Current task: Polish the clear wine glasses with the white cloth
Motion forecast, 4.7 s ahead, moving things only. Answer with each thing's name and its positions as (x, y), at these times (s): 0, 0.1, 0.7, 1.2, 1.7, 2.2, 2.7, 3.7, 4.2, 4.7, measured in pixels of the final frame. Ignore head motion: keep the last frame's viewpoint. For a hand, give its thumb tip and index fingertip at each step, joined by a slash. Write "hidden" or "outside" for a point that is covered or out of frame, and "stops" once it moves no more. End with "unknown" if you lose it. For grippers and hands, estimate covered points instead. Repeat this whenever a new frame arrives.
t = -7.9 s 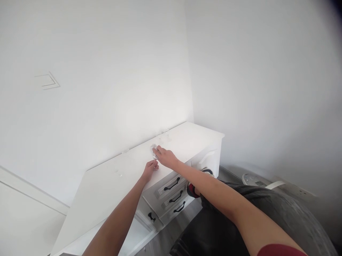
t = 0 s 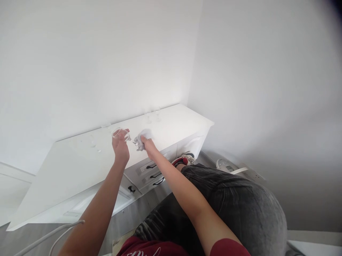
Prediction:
white cloth: (142, 139) (136, 144) (144, 143) (137, 148) (137, 150) (137, 150) hidden hidden hidden (165, 136)
clear wine glass: (121, 135) (124, 138) (128, 138) (132, 136) (133, 140) (132, 141) (150, 126) (159, 120) stops
clear wine glass: (95, 145) (95, 145) (95, 145) (95, 145) (95, 145) (95, 145) (95, 145) (95, 145) (95, 145) (105, 138)
left hand: (123, 133)/(125, 131) (128, 136)/(128, 133) (135, 137)/(130, 133) (138, 135)/(133, 132) (138, 139)/(135, 136) (137, 140)/(132, 136) (138, 145)/(137, 147) (140, 151)/(140, 150) (82, 150)/(87, 151) (98, 143)/(102, 141)
right hand: (140, 135)/(139, 137) (135, 139)/(133, 142) (140, 145)/(141, 147) (141, 159)/(134, 153) (139, 159)/(137, 157) (138, 160)/(135, 152) (151, 144)/(150, 137) (163, 135)/(164, 132) (163, 137)/(165, 137) (163, 137)/(164, 138)

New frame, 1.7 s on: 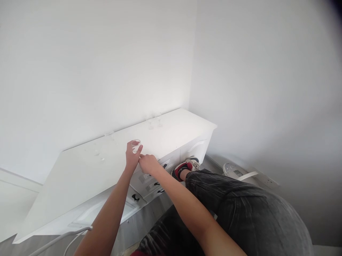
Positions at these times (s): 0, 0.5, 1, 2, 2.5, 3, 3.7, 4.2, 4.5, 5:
white cloth: (141, 156) (141, 156) hidden hidden hidden (168, 141) (155, 153) (156, 152) (142, 152) (142, 154)
clear wine glass: (136, 147) (135, 148) (153, 132) (162, 125) stops
clear wine glass: (98, 153) (98, 153) (98, 153) (98, 153) (98, 153) (109, 146) (146, 152) (146, 150) (138, 150) (138, 151)
left hand: (141, 145)/(138, 143) (140, 147)/(135, 142) (141, 152)/(141, 153) (143, 158)/(144, 156) (87, 159)/(92, 159) (103, 151)/(106, 148) (148, 152)/(147, 147) (145, 151)/(145, 146) (137, 147)/(141, 146) (136, 151)/(140, 147)
right hand: (143, 166)/(141, 163) (142, 167)/(138, 158) (154, 149)/(154, 143) (166, 140)/(167, 137) (166, 142)/(168, 143) (166, 142)/(167, 144) (154, 153)/(153, 151) (155, 152)/(155, 149) (146, 158)/(144, 151) (144, 154)/(140, 154)

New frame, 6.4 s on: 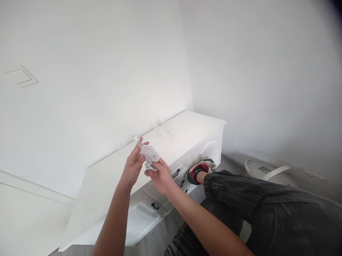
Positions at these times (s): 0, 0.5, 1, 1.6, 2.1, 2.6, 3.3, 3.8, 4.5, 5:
white cloth: (150, 156) (150, 157) (151, 159) (161, 157) (173, 145) (157, 164) (141, 166) (156, 179) (159, 157) (153, 163)
clear wine glass: (144, 149) (143, 151) (137, 156) (154, 169) (138, 157) (140, 165) (121, 162) (126, 160) (149, 162) (150, 167)
left hand: (144, 154)/(144, 141) (148, 158)/(147, 144) (143, 154)/(140, 156) (138, 170)/(150, 165) (147, 165)/(145, 170) (154, 172)/(151, 171) (131, 162)/(132, 168) (139, 167)/(134, 174) (152, 167)/(154, 184) (159, 174)/(155, 187)
right hand: (152, 161)/(149, 156) (153, 160)/(150, 156) (155, 159)/(151, 159) (162, 155)/(161, 160) (177, 139)/(171, 142) (168, 145)/(165, 152) (164, 160)/(161, 160) (157, 161)/(160, 167) (166, 149)/(160, 152) (157, 164)/(154, 163)

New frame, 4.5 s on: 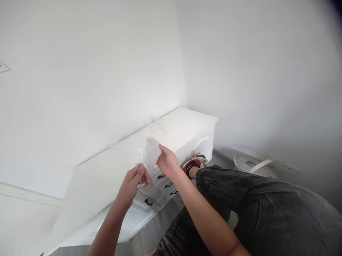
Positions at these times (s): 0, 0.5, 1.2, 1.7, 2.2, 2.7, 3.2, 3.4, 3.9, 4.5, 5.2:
white cloth: (152, 154) (146, 161) (149, 162) (149, 161) (152, 160) (153, 156) (142, 173) (142, 182) (146, 186) (140, 166) (137, 178)
clear wine glass: (141, 159) (142, 165) (143, 161) (144, 158) (146, 157) (153, 147) (138, 156) (136, 161) (135, 169) (109, 162) (116, 166)
left hand: (144, 164)/(146, 181) (151, 171)/(147, 184) (152, 175)/(147, 182) (154, 172)/(149, 183) (153, 173)/(147, 186) (151, 171)/(152, 166) (121, 154)/(132, 162) (130, 157)/(137, 159) (130, 161)/(137, 159) (106, 158)/(111, 158) (116, 161)/(112, 156)
right hand: (159, 146)/(153, 149) (149, 161)/(146, 160) (143, 161)/(148, 152) (147, 154)/(149, 153) (150, 151)/(151, 154) (149, 151)/(153, 145) (138, 163)/(136, 168) (139, 166)/(134, 173) (138, 171)/(135, 179) (145, 154)/(142, 156) (136, 163)/(136, 157)

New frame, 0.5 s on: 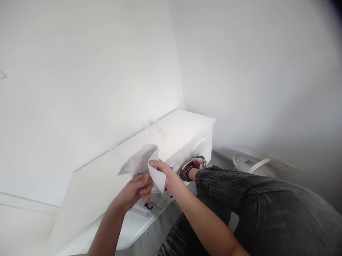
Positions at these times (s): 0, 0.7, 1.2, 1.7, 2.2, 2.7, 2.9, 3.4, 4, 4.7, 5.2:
white cloth: (145, 164) (149, 165) (149, 164) (152, 163) (152, 159) (142, 176) (142, 186) (146, 189) (140, 169) (137, 181) (145, 173)
clear wine glass: (142, 168) (143, 164) (143, 161) (146, 160) (152, 150) (138, 159) (136, 164) (134, 172) (108, 166) (116, 170) (125, 171)
left hand: (151, 174)/(147, 187) (152, 178)/(147, 186) (154, 175)/(149, 186) (153, 176)/(147, 189) (151, 174)/(152, 169) (121, 157)/(131, 165) (129, 160)/(136, 162) (130, 164)/(136, 163) (106, 162)/(110, 162) (115, 165)/(111, 160) (121, 165)/(129, 164)
right hand: (149, 164)/(146, 163) (142, 164)/(148, 154) (147, 157)/(148, 155) (150, 154)/(151, 156) (149, 154)/(152, 148) (138, 166)/(136, 171) (139, 170)/(134, 176) (138, 174)/(135, 183) (145, 157)/(142, 159) (136, 167)/(135, 160) (144, 172)/(147, 174)

